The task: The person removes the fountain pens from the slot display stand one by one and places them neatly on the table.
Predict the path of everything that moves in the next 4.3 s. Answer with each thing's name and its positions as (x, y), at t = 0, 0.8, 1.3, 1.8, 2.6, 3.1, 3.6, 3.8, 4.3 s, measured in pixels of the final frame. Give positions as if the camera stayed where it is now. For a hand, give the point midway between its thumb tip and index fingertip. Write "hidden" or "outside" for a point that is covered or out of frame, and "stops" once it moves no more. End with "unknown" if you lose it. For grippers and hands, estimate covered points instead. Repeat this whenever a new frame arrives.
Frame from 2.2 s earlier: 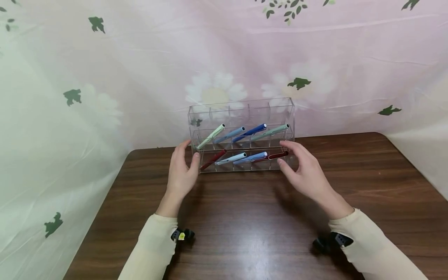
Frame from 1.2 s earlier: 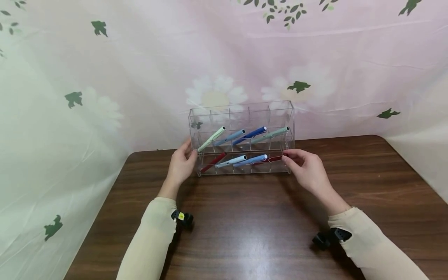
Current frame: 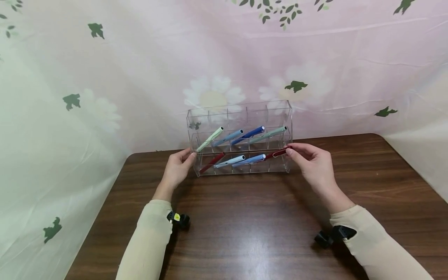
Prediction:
dark red fountain pen: (272, 156) (284, 151) (294, 153) (304, 160) (308, 177) (306, 182) (303, 184) (302, 186) (302, 188)
right hand: (292, 148) (306, 140) (314, 135) (313, 137) (310, 150) (307, 154) (302, 160) (301, 163) (299, 166)

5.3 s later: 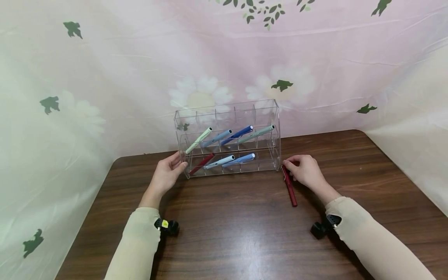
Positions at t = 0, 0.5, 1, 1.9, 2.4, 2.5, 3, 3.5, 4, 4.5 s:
sage green fountain pen: (257, 135) (257, 135) (257, 135) (257, 135) (257, 135) (257, 135) (257, 135) (257, 134) (261, 133) (267, 129)
right hand: (290, 163) (294, 156) (291, 149) (288, 136) (282, 129) (281, 128) (275, 127) (275, 127) (280, 125) (286, 123)

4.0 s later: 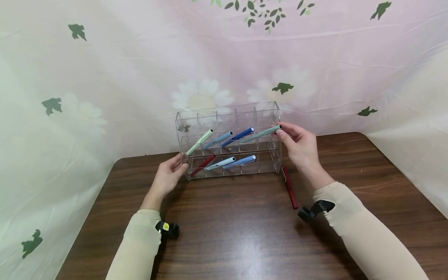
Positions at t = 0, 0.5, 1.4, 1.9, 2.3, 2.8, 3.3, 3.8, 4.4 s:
sage green fountain pen: (262, 135) (268, 131) (281, 133) (294, 147) (299, 155) (301, 165) (302, 174) (302, 181) (300, 186)
right hand: (281, 127) (286, 124) (303, 123) (311, 127) (310, 132) (307, 140) (304, 148) (302, 155) (298, 163)

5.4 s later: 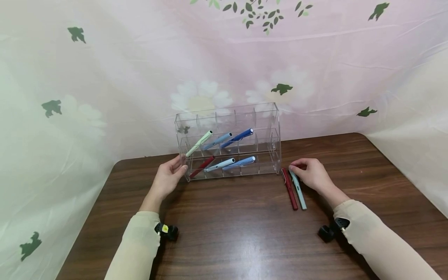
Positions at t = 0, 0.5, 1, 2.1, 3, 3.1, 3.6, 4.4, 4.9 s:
right hand: (295, 167) (296, 166) (297, 160) (278, 155) (258, 159) (256, 159) (256, 160) (258, 158) (262, 155)

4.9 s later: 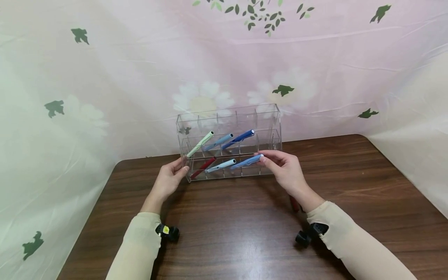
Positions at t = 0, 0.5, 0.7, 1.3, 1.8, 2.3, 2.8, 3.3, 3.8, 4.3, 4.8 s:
cornflower blue fountain pen: (247, 162) (251, 158) (253, 157) (262, 155) (270, 156) (277, 160) (286, 163) (294, 168) (305, 173) (308, 178) (307, 184)
right hand: (263, 156) (268, 153) (271, 152) (280, 149) (290, 147) (295, 147) (302, 147) (308, 146) (313, 147) (312, 152) (307, 158)

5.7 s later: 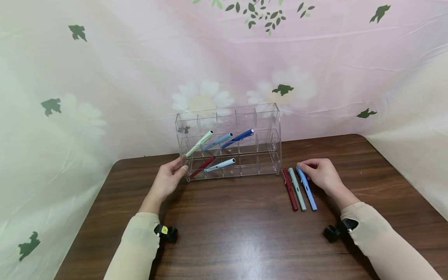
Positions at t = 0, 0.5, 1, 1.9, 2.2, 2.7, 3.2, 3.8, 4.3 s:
right hand: (304, 166) (303, 167) (303, 167) (300, 155) (296, 152) (290, 148) (283, 144) (274, 137) (265, 134)

